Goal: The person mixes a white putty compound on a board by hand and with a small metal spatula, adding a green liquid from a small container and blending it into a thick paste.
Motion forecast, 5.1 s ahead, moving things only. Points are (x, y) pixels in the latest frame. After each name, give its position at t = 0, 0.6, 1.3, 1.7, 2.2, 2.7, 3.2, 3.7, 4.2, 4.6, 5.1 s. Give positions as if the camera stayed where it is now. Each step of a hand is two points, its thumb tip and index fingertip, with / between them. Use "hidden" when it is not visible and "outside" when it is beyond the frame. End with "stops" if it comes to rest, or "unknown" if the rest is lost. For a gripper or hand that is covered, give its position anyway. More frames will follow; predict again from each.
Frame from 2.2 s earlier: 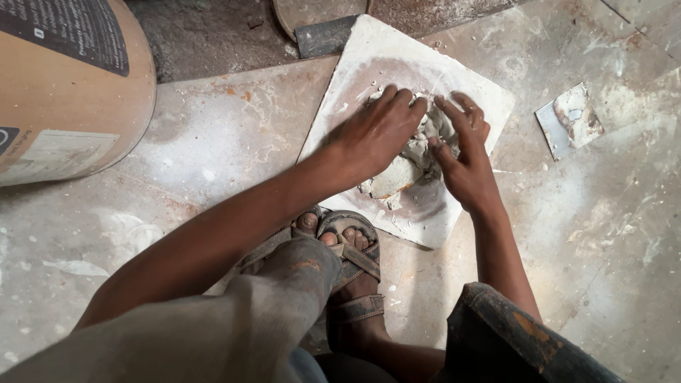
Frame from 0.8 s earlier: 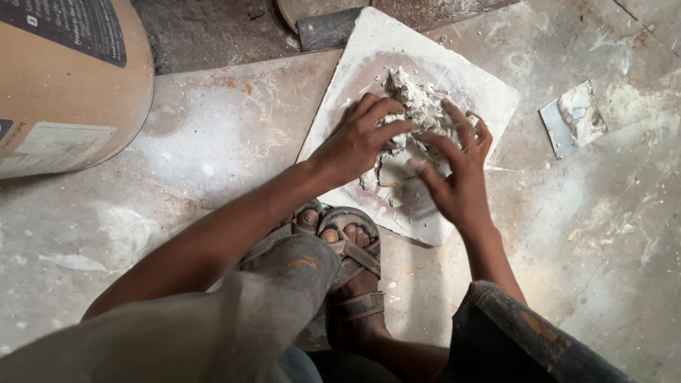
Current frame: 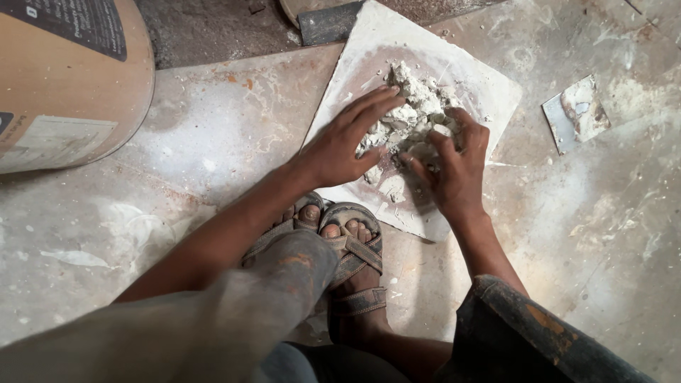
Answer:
left hand: (382, 144)/(400, 92) (368, 146)/(383, 144) (391, 152)/(402, 112) (414, 138)/(409, 95) (405, 134)/(410, 108) (382, 102)/(412, 94) (382, 111)/(408, 99) (372, 64)/(373, 23) (406, 136)/(406, 87) (406, 160)/(410, 98) (405, 119)/(417, 105)
right hand: (405, 158)/(428, 136) (447, 118)/(448, 107) (413, 140)/(415, 126) (437, 123)/(433, 109) (419, 115)/(432, 117) (417, 132)/(427, 121) (451, 98)/(440, 97) (487, 97)/(487, 66) (501, 144)/(484, 99) (410, 165)/(436, 127) (440, 140)/(435, 128)

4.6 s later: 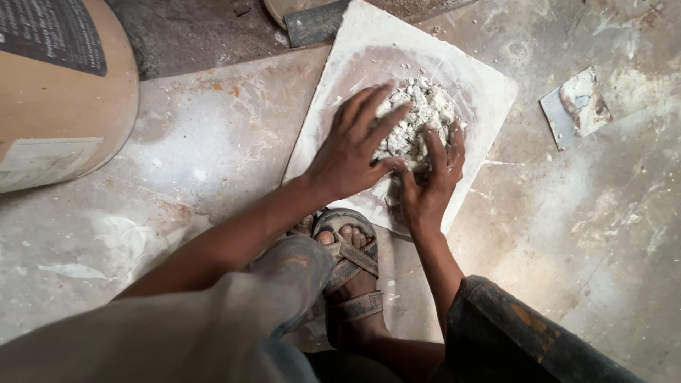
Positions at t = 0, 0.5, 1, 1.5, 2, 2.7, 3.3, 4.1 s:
left hand: (403, 162)/(406, 100) (401, 119)/(414, 105) (401, 107)/(393, 109) (386, 150)/(408, 108) (339, 130)/(380, 122) (345, 116)/(364, 104) (337, 161)/(390, 109) (389, 145)/(388, 85)
right hand: (408, 166)/(433, 128) (438, 141)/(433, 129) (423, 141)/(440, 124) (455, 133)/(446, 108) (422, 157)/(426, 124) (372, 169)/(378, 135) (451, 127)/(440, 124) (386, 225)/(376, 211)

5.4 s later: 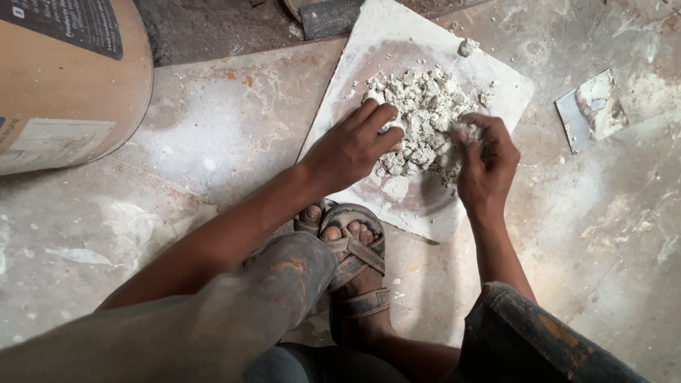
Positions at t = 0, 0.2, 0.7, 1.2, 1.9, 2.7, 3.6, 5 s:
crumbly white putty: (419, 121) (420, 121) (419, 121) (422, 121) (426, 118) (422, 121) (409, 119) (405, 118)
left hand: (384, 144)/(396, 137) (402, 144)/(393, 132) (360, 134)/(397, 138) (384, 131)/(407, 129) (375, 136)/(418, 129) (402, 145)/(397, 123) (357, 108)/(382, 91) (359, 74)/(393, 73)
right hand: (457, 133)/(457, 123) (470, 106)/(468, 98) (468, 124)/(467, 113) (462, 114)/(463, 110) (482, 51)/(485, 43) (427, 149)/(447, 79) (450, 104)/(443, 97) (471, 73)/(459, 76)

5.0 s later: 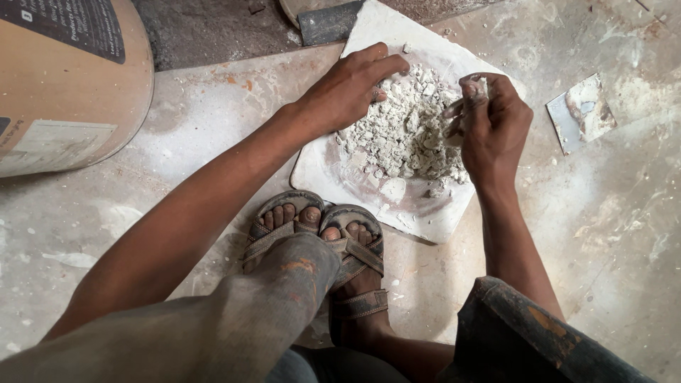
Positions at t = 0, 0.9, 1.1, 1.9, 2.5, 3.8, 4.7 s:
crumbly white putty: (406, 126) (407, 132) (415, 131) (416, 116) (410, 127) (425, 117) (422, 127)
left hand: (362, 82)/(395, 82) (378, 103)/(377, 109) (373, 119)/(407, 106) (373, 127)/(394, 108) (330, 139)/(361, 128) (379, 127)/(398, 117) (390, 136)/(412, 129)
right hand: (471, 84)/(459, 87) (422, 119)/(410, 120) (457, 104)/(440, 99) (411, 157)/(401, 128) (460, 117)/(452, 104) (409, 143)/(398, 138) (434, 172)/(461, 125)

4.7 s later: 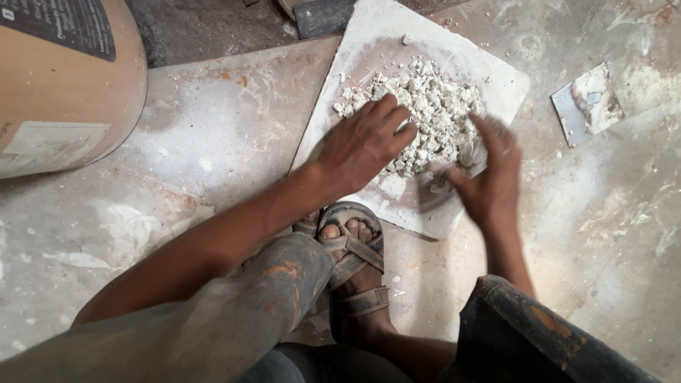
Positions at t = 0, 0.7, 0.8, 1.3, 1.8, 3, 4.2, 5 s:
left hand: (384, 128)/(408, 119) (376, 126)/(397, 128) (377, 130)/(397, 131) (373, 135)/(410, 120) (389, 162)/(400, 161) (397, 139)/(407, 131) (376, 130)/(403, 117) (381, 103)/(393, 86)
right hand: (432, 163)/(459, 113) (449, 156)/(446, 143) (451, 151)/(452, 140) (443, 116)/(459, 114) (448, 143)/(447, 129) (404, 170)/(423, 142) (411, 163)/(405, 139) (412, 143)/(411, 128)

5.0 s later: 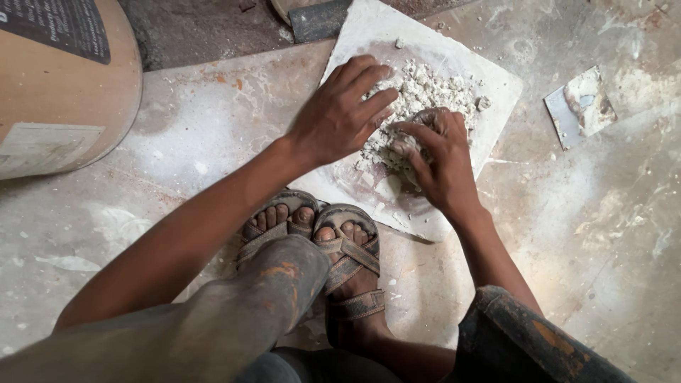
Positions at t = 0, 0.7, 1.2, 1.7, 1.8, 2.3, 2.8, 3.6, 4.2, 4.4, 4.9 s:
crumbly white putty: (413, 117) (416, 128) (390, 118) (390, 118) (390, 118) (390, 118) (390, 118) hidden hidden hidden hidden
left hand: (379, 107)/(391, 91) (409, 103)/(410, 65) (437, 94)/(440, 75) (437, 107)/(435, 63) (458, 138)/(462, 98) (422, 78)/(436, 66) (482, 119)/(497, 144) outside outside outside outside
right hand: (410, 147)/(409, 132) (489, 104)/(471, 76) (448, 104)/(445, 66) (499, 90)/(483, 41) (511, 80)/(528, 13) (495, 118)/(493, 152) (459, 162)/(476, 145) outside outside outside outside

